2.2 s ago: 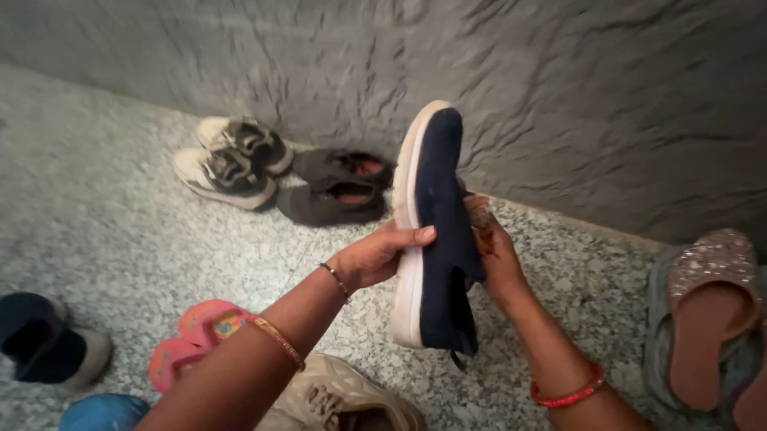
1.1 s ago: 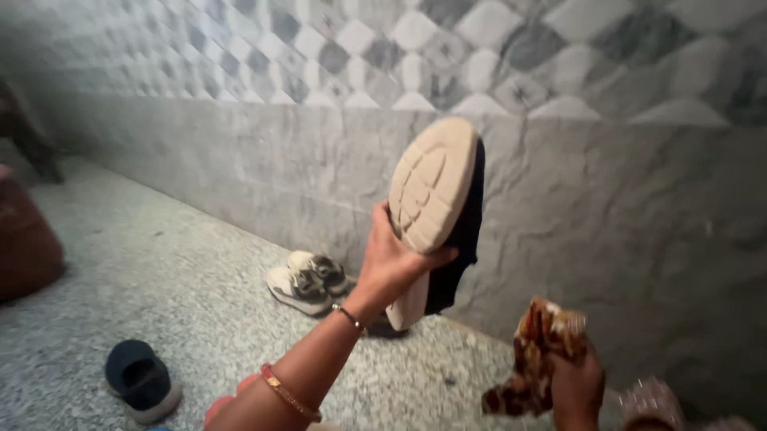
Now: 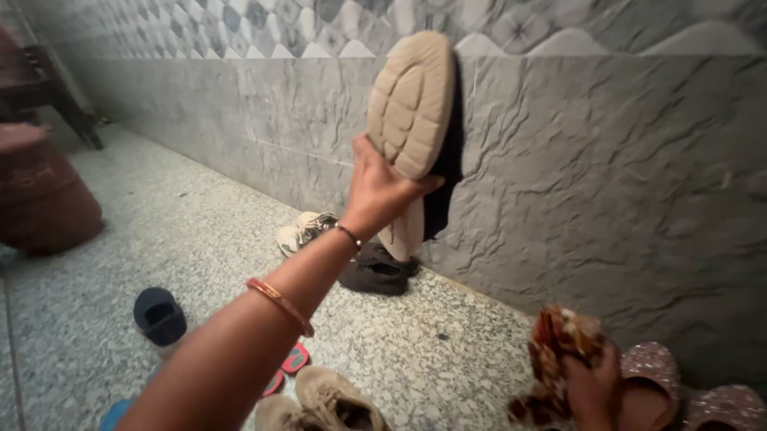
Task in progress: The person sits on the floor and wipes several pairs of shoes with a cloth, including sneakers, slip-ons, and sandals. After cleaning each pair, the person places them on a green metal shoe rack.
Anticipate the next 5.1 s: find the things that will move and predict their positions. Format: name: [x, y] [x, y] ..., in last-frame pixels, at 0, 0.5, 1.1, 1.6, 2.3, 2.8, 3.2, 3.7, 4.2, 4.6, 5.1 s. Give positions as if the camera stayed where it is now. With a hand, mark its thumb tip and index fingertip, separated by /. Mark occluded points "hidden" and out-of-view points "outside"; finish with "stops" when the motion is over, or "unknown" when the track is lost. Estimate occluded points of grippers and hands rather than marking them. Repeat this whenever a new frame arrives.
navy slip-on shoe: [415, 141] [405, 255] [378, 286] [396, 259] [423, 225] [415, 210] [402, 258] [385, 246] [367, 225] [425, 277] [452, 323]
brown patterned cloth: [558, 357] [532, 356] [528, 376] [525, 381] [439, 298] [422, 270] [446, 220] [453, 251] [422, 324] [456, 369] [483, 396]
left hand: [441, 181]/[379, 141] [414, 281]/[379, 251] [389, 315]/[355, 299] [390, 282]/[379, 245] [419, 256]/[393, 212] [409, 254]/[387, 216] [383, 276]/[396, 261] [366, 263]/[386, 255] [354, 246]/[377, 240] [410, 298]/[407, 295] [365, 313]/[369, 317]
right hand: [568, 354]/[591, 337] [541, 367]/[563, 355] [536, 381]/[560, 368] [533, 382]/[557, 373] [434, 310]/[441, 286] [413, 288]/[424, 269] [466, 225]/[459, 216] [479, 246]/[463, 246] [428, 312]/[425, 298] [456, 341]/[469, 336] [489, 356]/[508, 358]

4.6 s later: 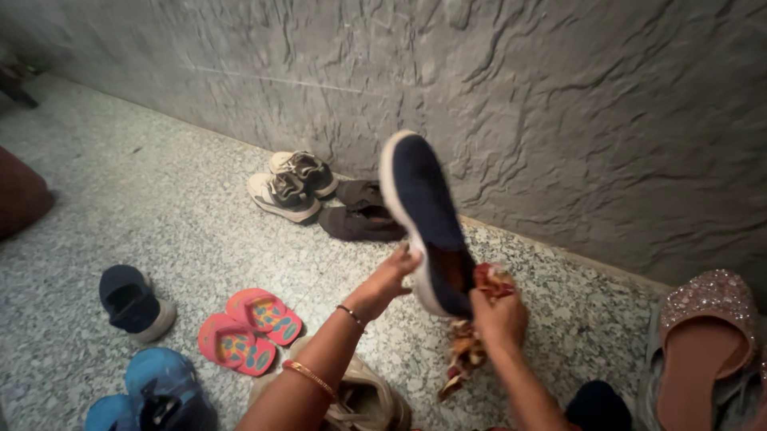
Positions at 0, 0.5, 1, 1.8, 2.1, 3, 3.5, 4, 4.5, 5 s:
navy slip-on shoe: [429, 225] [468, 274] stops
navy slip-on shoe: [135, 302] [135, 302] [135, 302] [135, 302] [130, 285] [337, 209] [459, 180] [416, 190] [391, 236] [371, 217]
brown patterned cloth: [477, 321] [510, 341] [500, 245] [332, 364] [347, 373] [371, 303] [508, 206] [487, 188] [457, 177] [474, 96]
left hand: [414, 250]/[410, 243] [363, 270]/[370, 272] [322, 267]/[330, 267] [189, 320]/[147, 292] [200, 321]/[151, 301] [286, 280]/[281, 255] [395, 278]/[398, 271] [385, 190]/[386, 167] [346, 218]/[402, 214] [321, 204]/[380, 198]
right hand: [474, 290]/[489, 281] [513, 298]/[536, 297] [483, 255]/[516, 237] [327, 365]/[326, 347] [358, 391]/[349, 356] [375, 314]/[379, 301] [441, 230]/[466, 232] [456, 198]/[472, 166] [416, 200]/[476, 159] [454, 118]/[459, 102]

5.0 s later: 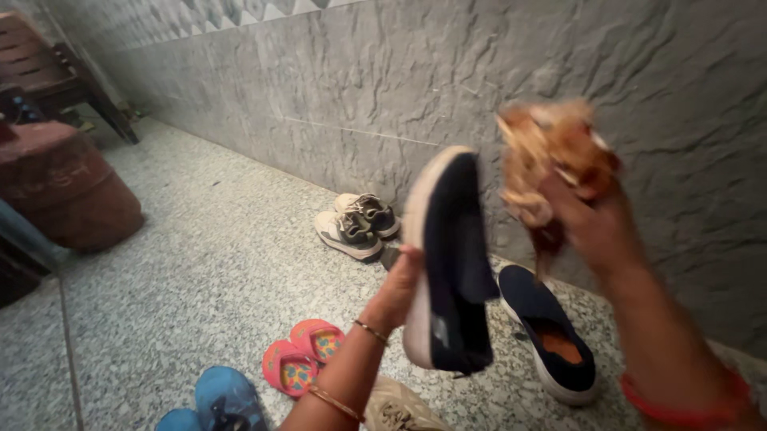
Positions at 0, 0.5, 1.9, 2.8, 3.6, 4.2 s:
navy slip-on shoe: [449, 261] [425, 250] [413, 244] [411, 237] [402, 239] [427, 255]
brown patterned cloth: [554, 168] [482, 273] [468, 319] [497, 309] [459, 306] [457, 308]
left hand: [406, 246]/[452, 245] [398, 243]/[433, 240] [380, 236]/[417, 230] [352, 219]/[401, 199] [361, 222]/[412, 214] [382, 228]/[430, 229]
right hand: [536, 184]/[538, 170] [482, 283]/[490, 272] [465, 309]/[463, 299] [498, 321]/[499, 301] [463, 344]/[455, 297] [430, 327]/[425, 313]

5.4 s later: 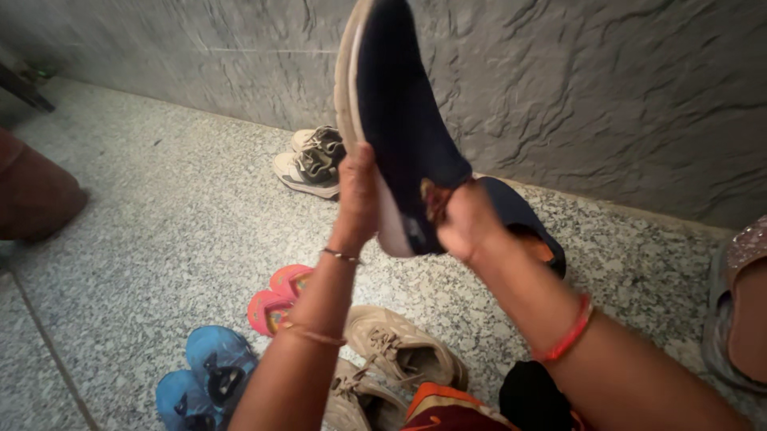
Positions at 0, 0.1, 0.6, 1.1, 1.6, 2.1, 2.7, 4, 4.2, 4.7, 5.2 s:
navy slip-on shoe: [523, 227] [523, 227] [523, 227] [523, 227] [523, 227] [523, 227] [515, 164] [562, 186] [555, 193] [537, 200] [485, 245]
navy slip-on shoe: [398, 126] [398, 132] [430, 160] [365, 167] [354, 225] [347, 200] [338, 152] [371, 189] [381, 186] [394, 192] [416, 216]
brown patterned cloth: [436, 201] [430, 214] [429, 265] [429, 254] [449, 287] [471, 288] stops
left hand: [361, 144]/[392, 146] [352, 139]/[388, 145] [404, 171]/[402, 127] [363, 191]/[332, 150] [385, 250]/[341, 231] [372, 236]/[330, 221] [360, 198]/[304, 139] [366, 212]/[362, 160] [379, 217]/[364, 165] [357, 203]/[390, 197] [378, 218]/[415, 209]
right hand: [435, 164]/[418, 160] [418, 196]/[407, 193] [412, 223]/[405, 238] [438, 248]/[424, 245] [460, 284]/[460, 277] [461, 259]/[480, 248] [540, 211]/[549, 196] [544, 223]/[527, 212] [548, 228]/[531, 219] [550, 224]/[559, 223] [495, 240]/[496, 241]

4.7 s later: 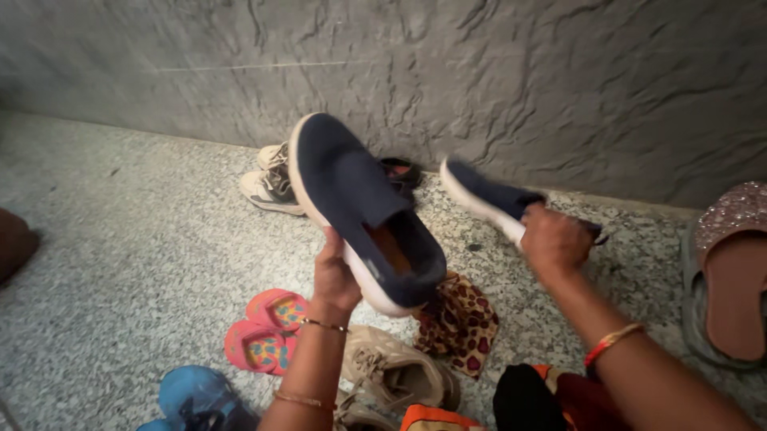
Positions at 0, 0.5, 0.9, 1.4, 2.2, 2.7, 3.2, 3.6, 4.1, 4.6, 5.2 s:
navy slip-on shoe: [509, 206] [463, 256] [469, 268] [463, 253] [460, 82] [448, 32] hidden hidden hidden hidden hidden
navy slip-on shoe: [366, 213] [392, 234] [390, 250] [374, 239] [358, 179] [339, 159] outside hidden hidden hidden hidden
left hand: [327, 229]/[361, 218] [352, 241]/[388, 227] [354, 251]/[388, 237] [336, 245]/[372, 226] [303, 202]/[356, 169] [285, 190]/[336, 151] [543, 21]/outside unknown
right hand: [527, 224]/[535, 222] [474, 247]/[476, 248] [492, 226]/[494, 229] [482, 302]/[495, 289] [494, 213]/[510, 195] [503, 211]/[529, 191] unknown

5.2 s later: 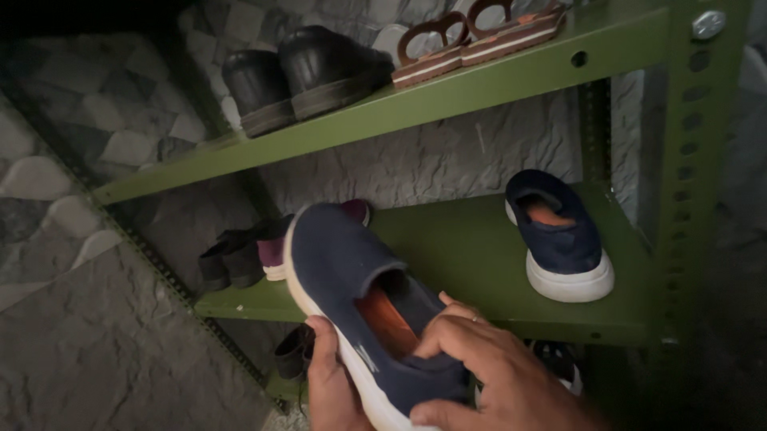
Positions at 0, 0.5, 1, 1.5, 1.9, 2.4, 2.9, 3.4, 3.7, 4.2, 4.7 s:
navy slip-on shoe: [372, 317] [448, 218] [464, 228] [460, 227] [453, 248] hidden hidden hidden hidden hidden hidden
left hand: [310, 318]/[363, 297] [302, 311]/[343, 309] [294, 316]/[339, 313] [235, 327]/[302, 310] outside/[4, 411] unknown
right hand: [417, 407]/[424, 353] [436, 279]/[445, 258] [445, 255]/[451, 227] [428, 259]/[435, 226] [255, 325]/[258, 290] outside outside outside outside outside outside

